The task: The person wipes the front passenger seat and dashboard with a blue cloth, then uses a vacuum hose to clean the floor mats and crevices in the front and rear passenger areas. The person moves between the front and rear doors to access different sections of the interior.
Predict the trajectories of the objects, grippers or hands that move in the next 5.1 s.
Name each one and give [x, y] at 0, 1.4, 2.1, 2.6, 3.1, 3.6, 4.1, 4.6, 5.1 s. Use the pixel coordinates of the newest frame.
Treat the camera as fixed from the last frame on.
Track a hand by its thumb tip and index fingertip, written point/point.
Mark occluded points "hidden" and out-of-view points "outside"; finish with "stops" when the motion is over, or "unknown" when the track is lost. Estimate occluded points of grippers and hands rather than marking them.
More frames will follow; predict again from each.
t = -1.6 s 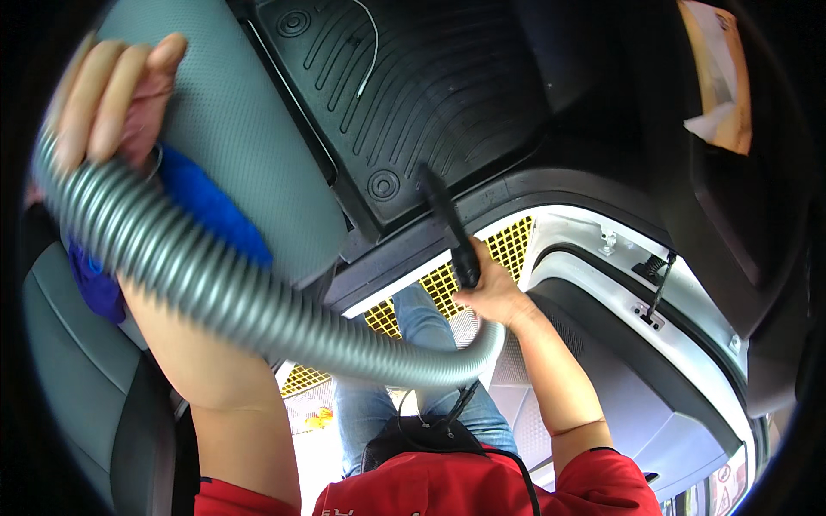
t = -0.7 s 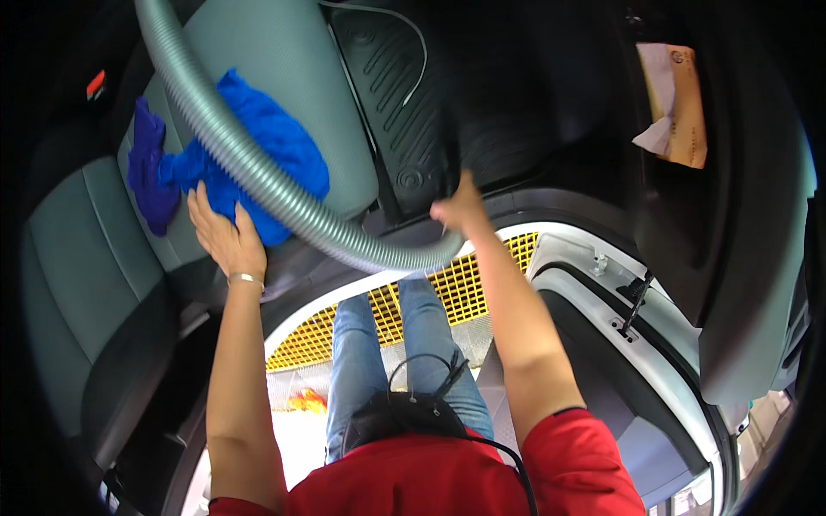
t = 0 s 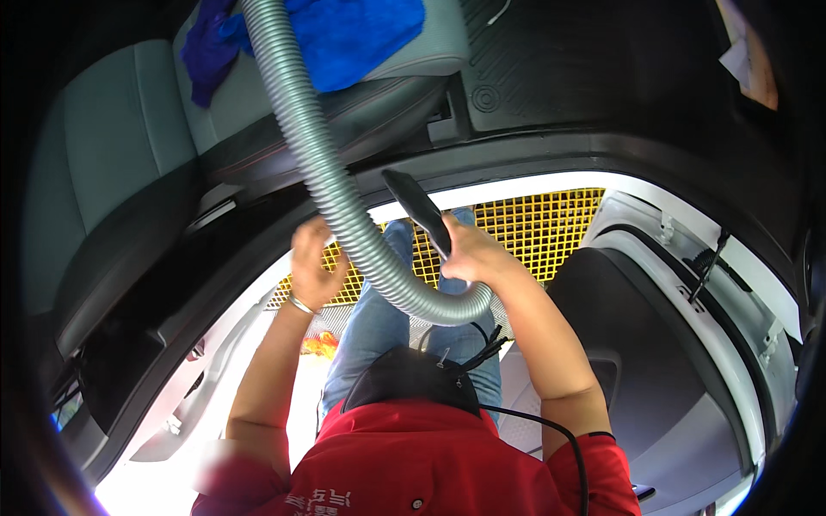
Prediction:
grey ribbed vacuum hose with black nozzle: [426, 217] [350, 208] [332, 220] [340, 208] [340, 213] [344, 185] [406, 187] [407, 205] [427, 209]
left hand: [342, 250]/[338, 226] [329, 194]/[313, 181] [336, 193]/[318, 179] [316, 196]/[298, 174] [329, 202]/[312, 184] [309, 198]/[305, 185] [371, 188]/[356, 173] [376, 184]/[356, 171] [408, 186]/[392, 171]
right hand: [451, 267]/[447, 223] [329, 202]/[338, 185] [318, 217]/[325, 183] [321, 201]/[321, 187] [318, 214]/[328, 182] [311, 185]/[320, 193] [388, 178]/[386, 180] [390, 192]/[397, 181] [407, 193]/[413, 177]

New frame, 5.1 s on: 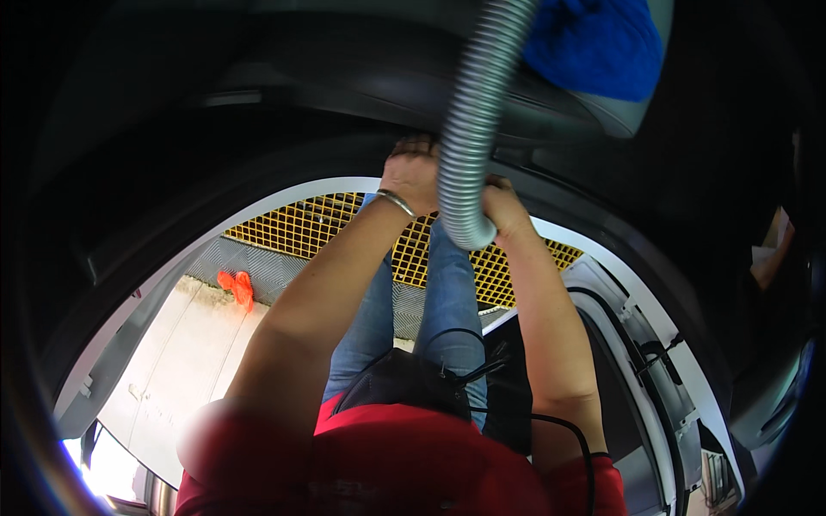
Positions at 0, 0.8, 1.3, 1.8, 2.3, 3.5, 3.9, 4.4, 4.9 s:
grey ribbed vacuum hose with black nozzle: [465, 213] [611, 300] [559, 311] [565, 235] [574, 227] [553, 221] [555, 220] [579, 228] [583, 222]
black rubber floor mat: hidden [665, 188] [665, 188] [665, 188] [665, 188] [665, 188] [665, 188] [681, 157] [696, 154]
left hand: [452, 179]/[441, 155] [505, 163]/[486, 142] [546, 155]/[532, 154] [524, 156]/[511, 150] [489, 148]/[480, 147] [514, 91]/[512, 72] [525, 141]/[523, 124] [593, 147]/[583, 160] [615, 94]/[619, 108]
right hand: [458, 189]/[460, 173] [619, 290]/[618, 278] [555, 345]/[565, 315] [562, 268]/[572, 239] [567, 257]/[578, 237] [537, 247]/[552, 233] [543, 247]/[556, 230] [582, 242]/[581, 224] [576, 235]/[581, 216]

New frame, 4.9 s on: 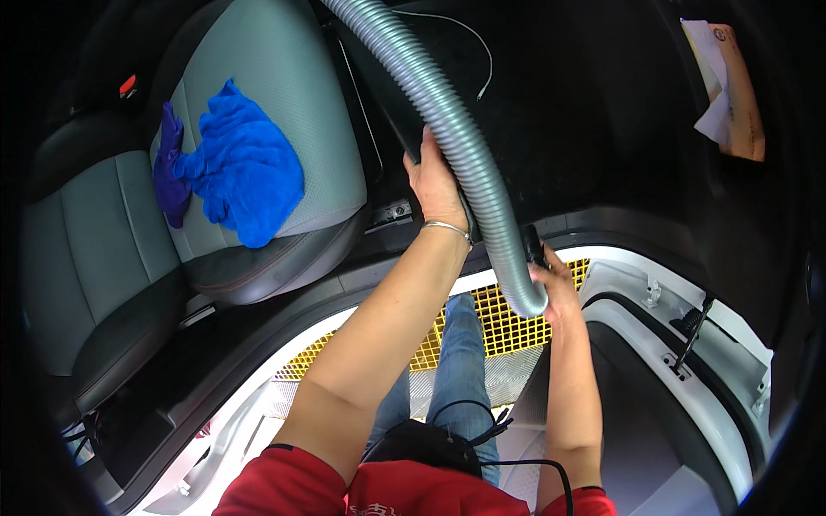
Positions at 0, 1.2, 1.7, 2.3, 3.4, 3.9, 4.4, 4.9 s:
grey ribbed vacuum hose with black nozzle: [532, 248] [403, 201] [418, 203] [433, 274] [410, 247] [414, 250] [452, 297] [401, 28]
black rubber floor mat: [523, 110] [506, 115] [491, 121] [468, 56] [437, 23] [455, 30] [492, 62] [501, 19]
left hand: [421, 136]/[443, 138] [416, 40]/[423, 58] [425, 43]/[437, 63] [438, 66]/[432, 80] [430, 61]/[428, 72] [447, 70]/[446, 82] [445, 70]/[441, 89] [449, 99]/[443, 105]
right hand: [526, 268]/[531, 241] [417, 221]/[413, 181] [426, 227]/[429, 178] [450, 224]/[467, 196] [430, 177]/[453, 148] [398, 190]/[414, 151] [477, 400]/[503, 327] [455, 62]/[435, 21]

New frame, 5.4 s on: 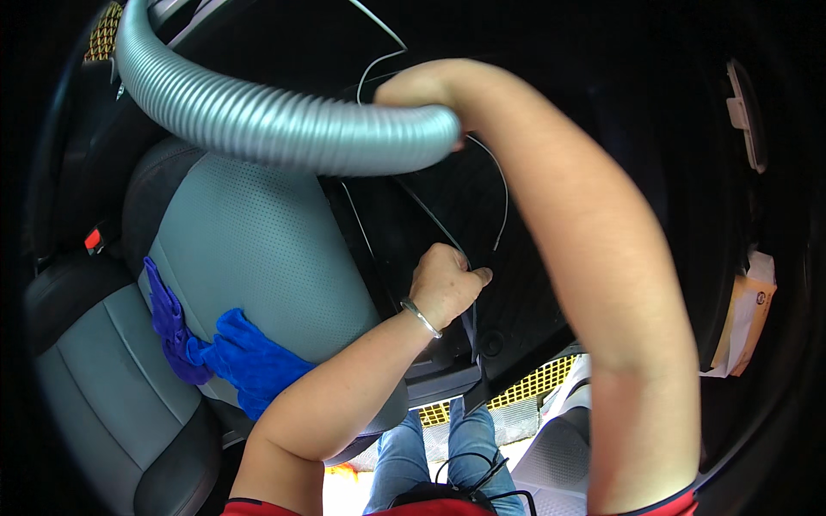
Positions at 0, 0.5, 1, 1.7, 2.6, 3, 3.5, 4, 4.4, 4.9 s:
grey ribbed vacuum hose with black nozzle: [413, 135] [373, 174] [613, 295] [436, 345] [522, 379] [423, 414] [448, 430] [421, 327] [430, 346] [414, 304]
black rubber floor mat: [516, 252] [540, 177] [533, 248] [528, 302] [520, 302] [552, 330] [551, 336] [554, 347] [550, 343] [549, 352]
left hand: [484, 276]/[465, 288] [502, 268]/[479, 268] [483, 247]/[478, 241] [442, 238]/[453, 238] [445, 232]/[461, 232] [475, 226]/[499, 234] [484, 239]/[499, 251] [474, 229]/[504, 246] [465, 225]/[488, 244] [472, 241]/[490, 264]
right hand: [378, 132]/[389, 145] [342, 158]/[357, 177] [615, 342]/[634, 289] [453, 380]/[464, 352] [505, 376]/[511, 359] [420, 349]/[410, 321] [431, 361]/[420, 336] [432, 334]/[424, 309] [442, 348]/[436, 328] [420, 316]/[415, 291]

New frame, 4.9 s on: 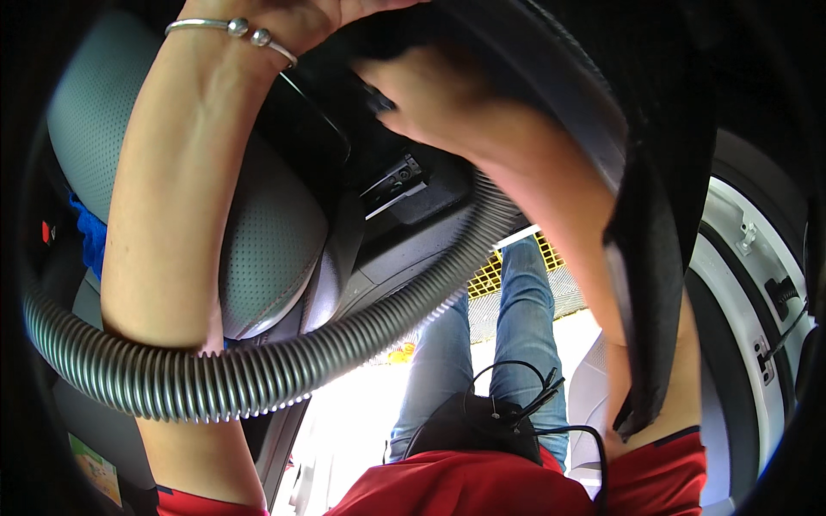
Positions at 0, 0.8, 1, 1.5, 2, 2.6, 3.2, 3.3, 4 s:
grey ribbed vacuum hose with black nozzle: [377, 99] [395, 177] [405, 180] [514, 173] [497, 179] [492, 206] [510, 99] [509, 101] [520, 235]
black rubber floor mat: [645, 103] [710, 112] [713, 115] [681, 93] [687, 81] [717, 81] outside outside outside
right hand: [391, 114]/[374, 80] [458, 219]/[415, 153] [458, 234]/[424, 171] [594, 229]/[578, 162] [562, 222]/[534, 147] [537, 251]/[532, 184] [442, 46]/[470, 19] [438, 42]/[465, 20] [531, 320]/[560, 255]

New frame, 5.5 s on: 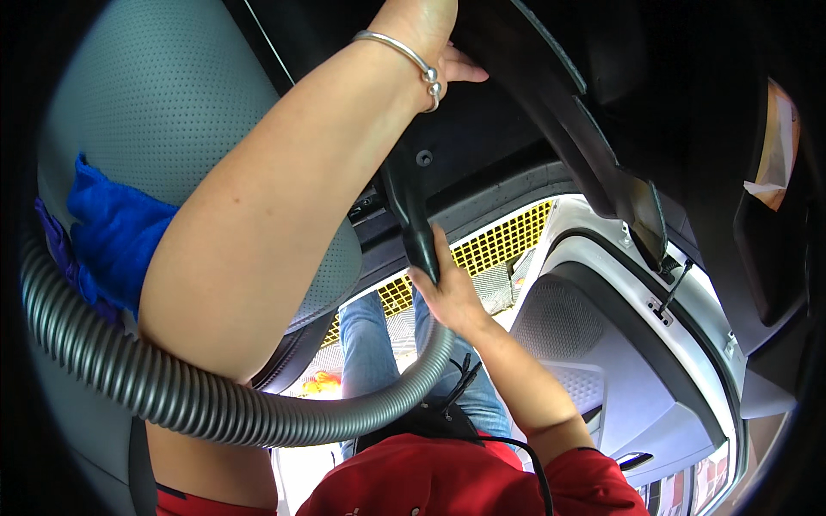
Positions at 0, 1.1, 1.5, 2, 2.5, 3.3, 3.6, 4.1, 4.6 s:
grey ribbed vacuum hose with black nozzle: [413, 226] [496, 183] [520, 173] [493, 174] [434, 237] [406, 229] [454, 206] [423, 273] [411, 279]
black rubber floor mat: [587, 103] [600, 106] [611, 99] [581, 72] [598, 94] [599, 103] [606, 104] [608, 113] [603, 117]
left hand: outside outside outside outside/[439, 3] outside outside outside outside outside
right hand: [414, 266]/[442, 221] [524, 138]/[507, 145] [537, 141]/[520, 137] [497, 147]/[509, 139] [424, 268]/[430, 258] [404, 264]/[428, 207] [428, 250]/[457, 211] [417, 310]/[423, 297] [412, 305]/[398, 320]

